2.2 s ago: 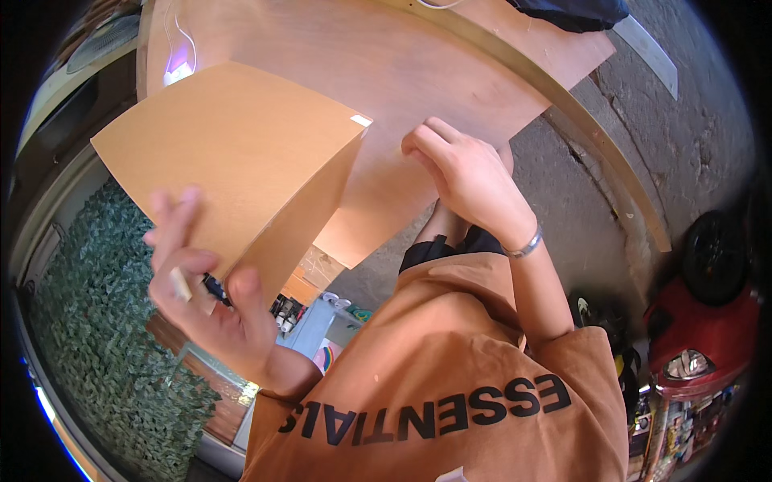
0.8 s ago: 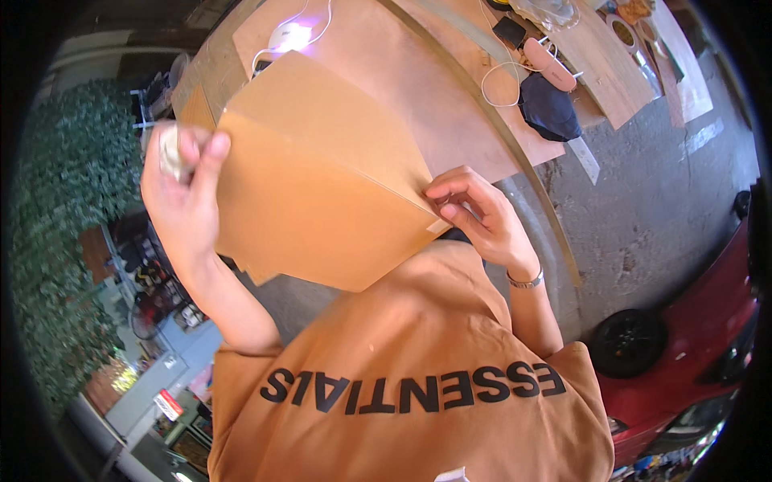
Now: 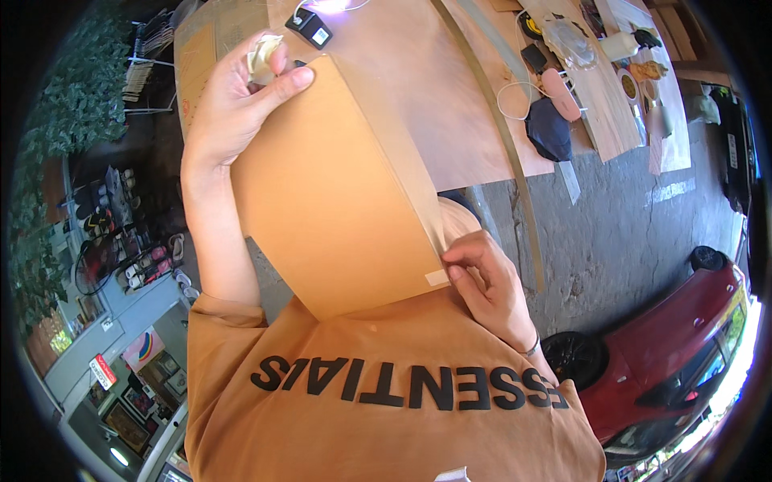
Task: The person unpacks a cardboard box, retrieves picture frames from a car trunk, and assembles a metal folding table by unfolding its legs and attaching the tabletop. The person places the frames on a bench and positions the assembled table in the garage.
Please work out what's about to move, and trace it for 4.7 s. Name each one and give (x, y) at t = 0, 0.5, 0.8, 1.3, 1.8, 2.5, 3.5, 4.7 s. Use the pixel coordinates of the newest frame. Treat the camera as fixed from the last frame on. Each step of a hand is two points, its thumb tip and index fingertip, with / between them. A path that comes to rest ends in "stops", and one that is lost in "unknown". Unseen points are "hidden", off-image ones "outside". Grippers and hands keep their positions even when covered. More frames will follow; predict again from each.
taped brown paper-covered panels: (340, 193) (331, 191) (337, 203) (343, 188) (350, 196) (288, 240) (316, 225) (322, 211)
crumpled masking tape wad: (262, 55) (260, 52) (273, 52) (251, 71) (249, 80) (198, 131) (204, 136) (226, 113)
left hand: (312, 75)/(275, 79) (335, 71)/(274, 74) (348, 64)/(277, 80) (319, 63)/(260, 96) (331, 77)/(260, 107) (275, 125)/(207, 170) (251, 114)/(217, 155) (276, 97)/(234, 135)
right hand: (456, 267)/(450, 256) (459, 269)/(455, 259) (455, 275)/(453, 267) (440, 308)/(444, 290) (406, 253)/(429, 253) (384, 247)/(401, 243) (423, 278)/(415, 261) (425, 273)/(420, 263)

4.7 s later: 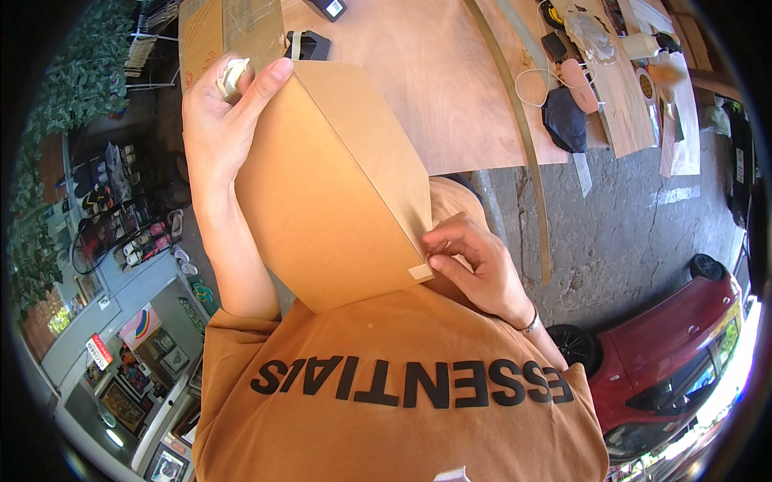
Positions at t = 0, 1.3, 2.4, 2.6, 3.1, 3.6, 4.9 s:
taped brown paper-covered panels: (335, 187) (348, 98) outside outside (389, 22) (457, 92) (193, 57)
crumpled masking tape wad: (233, 77) (378, 24) (184, 124) (204, 125) hidden hidden hidden
left hand: (289, 62)/(240, 102) (420, 56)/(362, 33) (191, 121)/(202, 108) (240, 127)/(222, 100) (220, 134)/(209, 105) (318, 85)/(314, 64) (170, 80)/(168, 92)
right hand: (438, 258)/(434, 248) (525, 129)/(512, 126) (539, 82)/(524, 84) (493, 94)/(476, 95) (426, 127)/(425, 112) (503, 160)/(498, 153) (432, 162)/(423, 162)

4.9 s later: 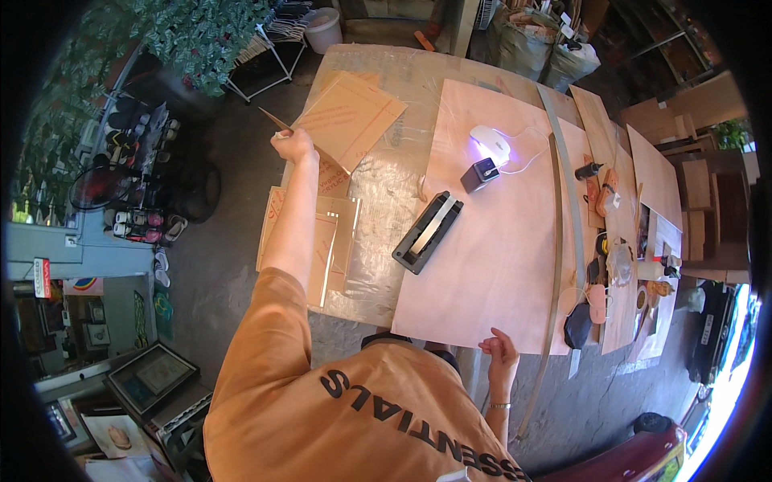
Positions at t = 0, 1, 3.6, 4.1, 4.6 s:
taped brown paper-covered panels: (338, 124) (374, 138) hidden hidden hidden
left hand: (297, 123)/(288, 131) (462, 299)/(480, 307) (626, 480)/(624, 479) (636, 385)/(633, 380) (662, 374)/(660, 372)
right hand: (498, 340)/(491, 337) (472, 315)/(475, 305) unknown

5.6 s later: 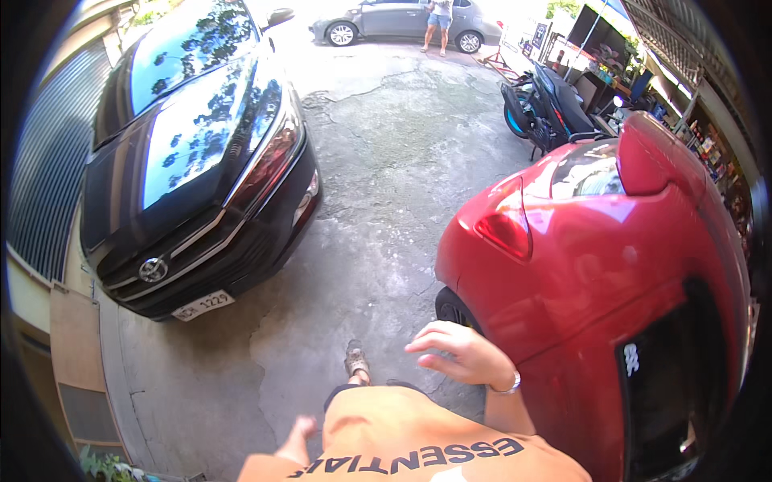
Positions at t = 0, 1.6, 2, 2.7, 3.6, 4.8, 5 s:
left hand: (317, 418)/(316, 424) (378, 74)/(377, 78) (382, 98)/(379, 103) (405, 41)/(404, 44) (425, 29)/(424, 31) (443, 29)/(443, 31) (443, 27)/(444, 29)
right hand: (424, 368)/(417, 353) (437, 137)/(438, 140) (439, 58)/(438, 60) (441, 76)/(441, 79) (455, 34)/(454, 35) (474, 16)/(478, 20) (474, 15)/(476, 16)

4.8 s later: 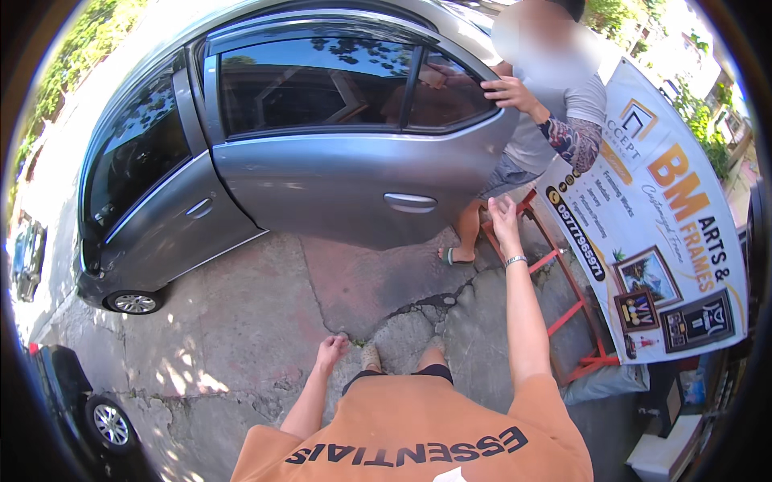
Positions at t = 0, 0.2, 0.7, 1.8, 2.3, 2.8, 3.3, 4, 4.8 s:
gray car rear door: (356, 145) (364, 155) (290, 216) (280, 273) stops
taped bundle of gold picture frames: hidden hidden (322, 94) (322, 94) (322, 94) (312, 96) (320, 117) (319, 109) (308, 97)
left hand: (340, 335)/(345, 336) (338, 325)/(344, 326) (384, 312)/(402, 290) (400, 346)/(390, 325) (406, 267)/(410, 271) (384, 224)/(389, 227) (334, 156)/(339, 162) (319, 134)/(317, 145) (302, 128)/(304, 134)
right hand: (491, 199)/(506, 196) (489, 172)/(491, 165) (460, 300)/(446, 273) (476, 244)/(447, 231) (396, 156)/(385, 156) (353, 87)/(354, 89) (355, 78)/(361, 83) (355, 78)/(354, 82) (328, 52)/(315, 64)

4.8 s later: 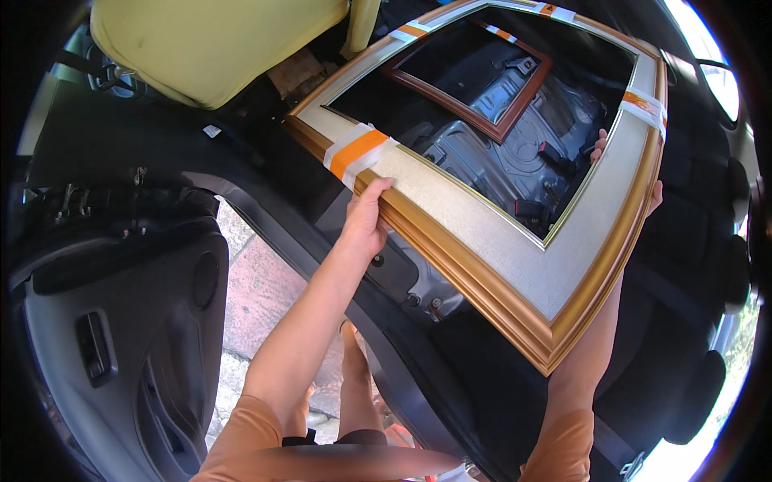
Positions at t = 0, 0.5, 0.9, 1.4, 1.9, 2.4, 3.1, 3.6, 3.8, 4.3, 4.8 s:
taped bundle of gold picture frames: (495, 145) (499, 135) (500, 251) (429, 453) outside outside outside outside outside outside outside
left hand: (385, 174)/(385, 174) (333, 152)/(347, 145) (310, 228)/(325, 210) (276, 330)/(290, 306) (249, 388)/(263, 373) (246, 429)/(254, 415) (245, 442)/(257, 436) (242, 466)/(249, 459) (237, 471)/(240, 463) (269, 469)/(279, 458) outside
right hand: (662, 181)/(616, 129) (708, 116)/(642, 56) unknown

